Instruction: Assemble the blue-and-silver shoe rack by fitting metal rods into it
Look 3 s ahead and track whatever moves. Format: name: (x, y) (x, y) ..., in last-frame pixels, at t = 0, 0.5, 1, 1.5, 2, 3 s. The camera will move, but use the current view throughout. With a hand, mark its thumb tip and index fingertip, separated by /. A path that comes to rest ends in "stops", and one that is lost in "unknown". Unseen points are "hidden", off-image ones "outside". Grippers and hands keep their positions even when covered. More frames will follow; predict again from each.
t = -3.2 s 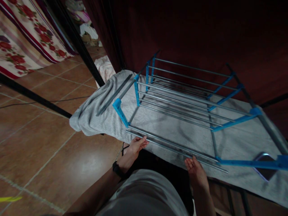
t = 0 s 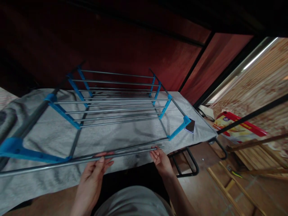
silver metal rod: (118, 155) (94, 136) (135, 146) (137, 151) (134, 154) (131, 155)
left hand: (106, 157)/(105, 156) (110, 148)/(112, 136) (130, 155)/(132, 147) (125, 159)/(128, 153) (123, 159)/(125, 156) (117, 160)/(121, 159)
right hand: (157, 147)/(157, 148) (135, 163)/(132, 169) (152, 150)/(151, 149) (161, 143)/(160, 141) (163, 141)/(164, 145) (164, 143)/(164, 145)

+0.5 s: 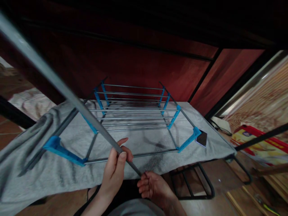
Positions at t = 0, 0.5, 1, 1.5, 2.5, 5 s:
silver metal rod: (110, 140) (144, 153) (145, 159) (142, 162) (139, 163) (136, 165)
left hand: (125, 151)/(126, 141) (140, 162)/(141, 154) (134, 167)/(137, 161) (131, 166)/(134, 163) (126, 167)/(129, 166) (112, 172)/(115, 169)
right hand: (144, 172)/(141, 178) (161, 160)/(160, 159) (170, 153)/(169, 151) (172, 152)/(173, 156) (173, 155)/(173, 157) (173, 162)/(171, 161)

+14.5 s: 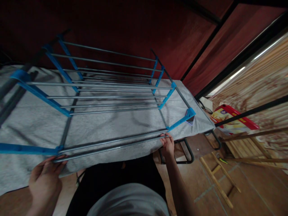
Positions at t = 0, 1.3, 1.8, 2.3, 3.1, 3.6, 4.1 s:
silver metal rod: (129, 143) (130, 144) (126, 146) stops

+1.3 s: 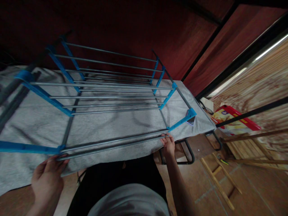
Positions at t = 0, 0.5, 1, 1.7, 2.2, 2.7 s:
silver metal rod: (130, 143) (127, 145) stops

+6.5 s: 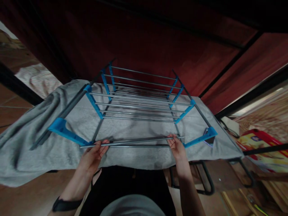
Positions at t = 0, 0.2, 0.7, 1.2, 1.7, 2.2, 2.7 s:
silver metal rod: (139, 142) (141, 139) (141, 132) (143, 132) (144, 130) (144, 131) (145, 132)
left hand: (101, 145)/(101, 143) (106, 143)/(105, 141) (114, 129)/(112, 129) (118, 128)/(114, 131) (122, 130)/(121, 132) (123, 134)/(128, 132) (124, 134)/(127, 134)
right hand: (173, 137)/(174, 136) (172, 133)/(173, 133) (169, 132)/(170, 130) stops

